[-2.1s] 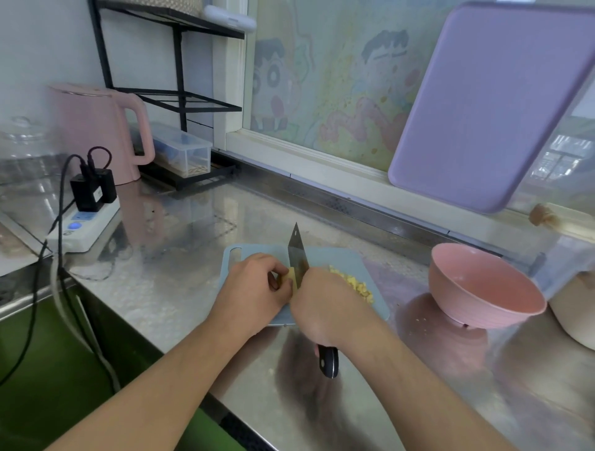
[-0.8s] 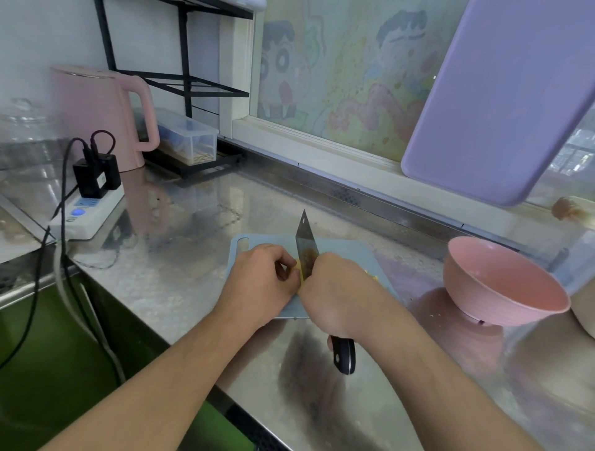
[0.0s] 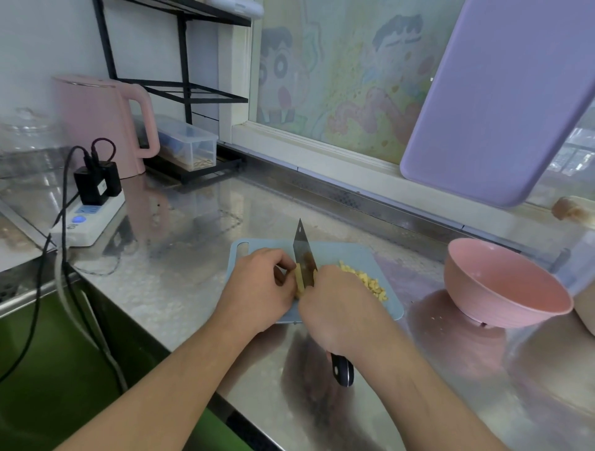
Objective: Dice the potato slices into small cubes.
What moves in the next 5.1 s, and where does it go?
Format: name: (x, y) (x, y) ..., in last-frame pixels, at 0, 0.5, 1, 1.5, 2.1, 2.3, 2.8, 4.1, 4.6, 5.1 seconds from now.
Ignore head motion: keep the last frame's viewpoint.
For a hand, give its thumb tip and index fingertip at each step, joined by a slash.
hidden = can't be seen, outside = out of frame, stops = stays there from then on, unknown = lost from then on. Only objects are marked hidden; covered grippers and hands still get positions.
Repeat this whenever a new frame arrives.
right hand: (316, 293)/(323, 308) (316, 284)/(321, 294) (314, 279)/(319, 292) (315, 289)/(319, 304) (308, 285)/(305, 296) (319, 291)/(322, 303) (310, 285)/(321, 297) (311, 299)/(318, 310) (305, 291)/(303, 301) (308, 291)/(313, 300)

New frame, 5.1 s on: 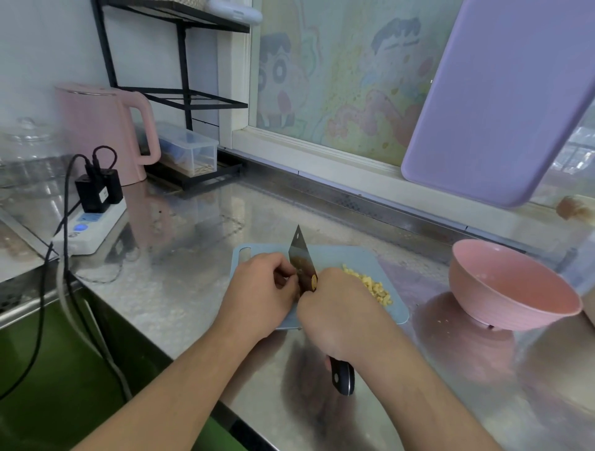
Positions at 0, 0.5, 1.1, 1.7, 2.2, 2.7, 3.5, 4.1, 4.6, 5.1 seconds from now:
cleaver with black handle: (303, 266) (306, 266) (310, 263) (334, 252) (346, 252) (348, 257) (363, 248) (359, 249) (346, 258) (338, 263)
bunch of sliced potato strips: hidden hidden (301, 293) (310, 288) (310, 289) (306, 282) (323, 279) (313, 283) stops
left hand: (292, 277)/(296, 281) (297, 278)/(298, 278) (294, 280)/(297, 277) (296, 280)/(299, 264) (324, 303)/(324, 264) (319, 296)/(303, 252) (328, 273)/(324, 271) (332, 293)/(304, 267) (296, 294)/(309, 259) (311, 288)/(319, 263)
right hand: (312, 296)/(317, 306) (310, 301)/(308, 286) (325, 297)/(317, 297) (345, 274)/(355, 290) (357, 272)/(361, 285) (359, 284)/(359, 292) (369, 274)/(365, 277) (366, 275)/(361, 279) (358, 285)/(356, 288) (357, 292)/(353, 300)

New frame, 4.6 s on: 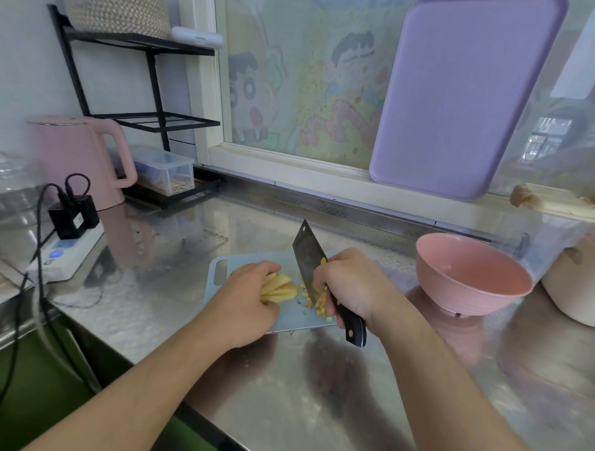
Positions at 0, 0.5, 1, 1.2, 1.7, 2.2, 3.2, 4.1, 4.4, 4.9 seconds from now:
cleaver with black handle: (311, 260) (304, 266) (301, 268) (302, 265) (306, 256) (299, 268) (304, 261) (300, 270) (299, 272) (297, 265)
left hand: (269, 300)/(281, 265) (284, 293)/(290, 268) (286, 290)/(289, 269) (287, 291)/(291, 263) (281, 286)/(283, 280) (274, 300)/(278, 279) (281, 287)/(285, 289) (282, 288)/(284, 290) (282, 287)/(284, 290) (282, 286)/(282, 277)
right hand: (324, 285)/(322, 289) (324, 292)/(320, 301) (320, 293)/(314, 301) (322, 292)/(318, 300) (324, 283)/(318, 285) (321, 291)/(318, 294) (328, 273)/(332, 286) (324, 282)/(324, 294) (322, 278)/(324, 296) (313, 269)/(319, 289)

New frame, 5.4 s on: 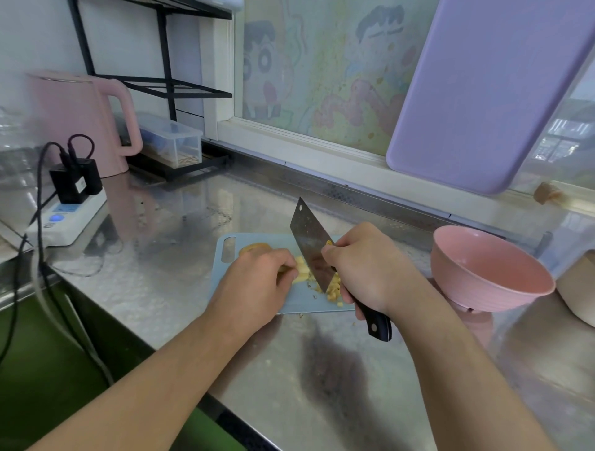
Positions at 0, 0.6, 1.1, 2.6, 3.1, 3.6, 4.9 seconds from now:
cleaver with black handle: (313, 245) (310, 256) (303, 249) (300, 254) (305, 246) stops
left hand: (293, 268)/(295, 265) (293, 268)/(294, 263) (294, 267)/(292, 263) (289, 267)/(290, 268) (288, 268)/(290, 272) (289, 269)/(287, 272) (286, 267)/(285, 273)
right hand: (335, 251)/(345, 274) (324, 259)/(329, 271) (319, 257)/(327, 277) (310, 268)/(317, 279) (325, 252)/(329, 271) (318, 256)/(322, 270) (323, 252)/(325, 269)

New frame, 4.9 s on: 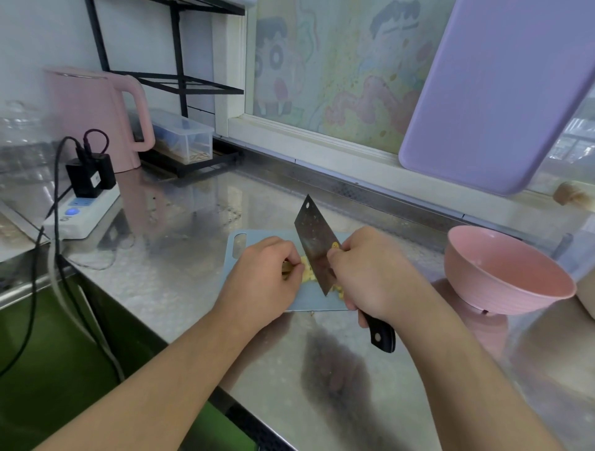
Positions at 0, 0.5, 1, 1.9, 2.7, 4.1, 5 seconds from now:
cleaver with black handle: (317, 245) (313, 254) (309, 259) (311, 252) (313, 255) (311, 251) (304, 265)
bunch of sliced potato strips: (300, 270) (301, 273) (293, 270) (292, 270) (293, 273) (290, 273) (280, 271)
right hand: (337, 250)/(338, 267) (325, 262)/(333, 277) (325, 272)/(334, 282) (332, 269)/(336, 276) (330, 265)/(338, 277) (330, 265)/(338, 280) (318, 290)/(329, 297)

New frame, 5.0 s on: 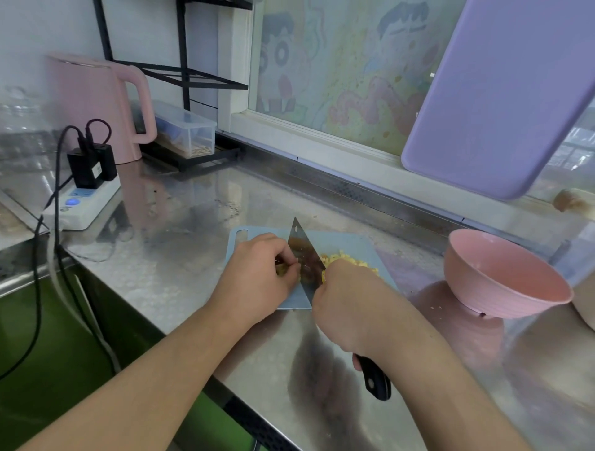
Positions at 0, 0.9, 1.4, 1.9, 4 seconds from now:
cleaver with black handle: (308, 263) (314, 258) (310, 262) (310, 275) (306, 271)
right hand: (321, 288)/(332, 296) (334, 277)/(345, 293) (326, 289)/(338, 298) (328, 295)/(341, 304) (318, 283)/(330, 293)

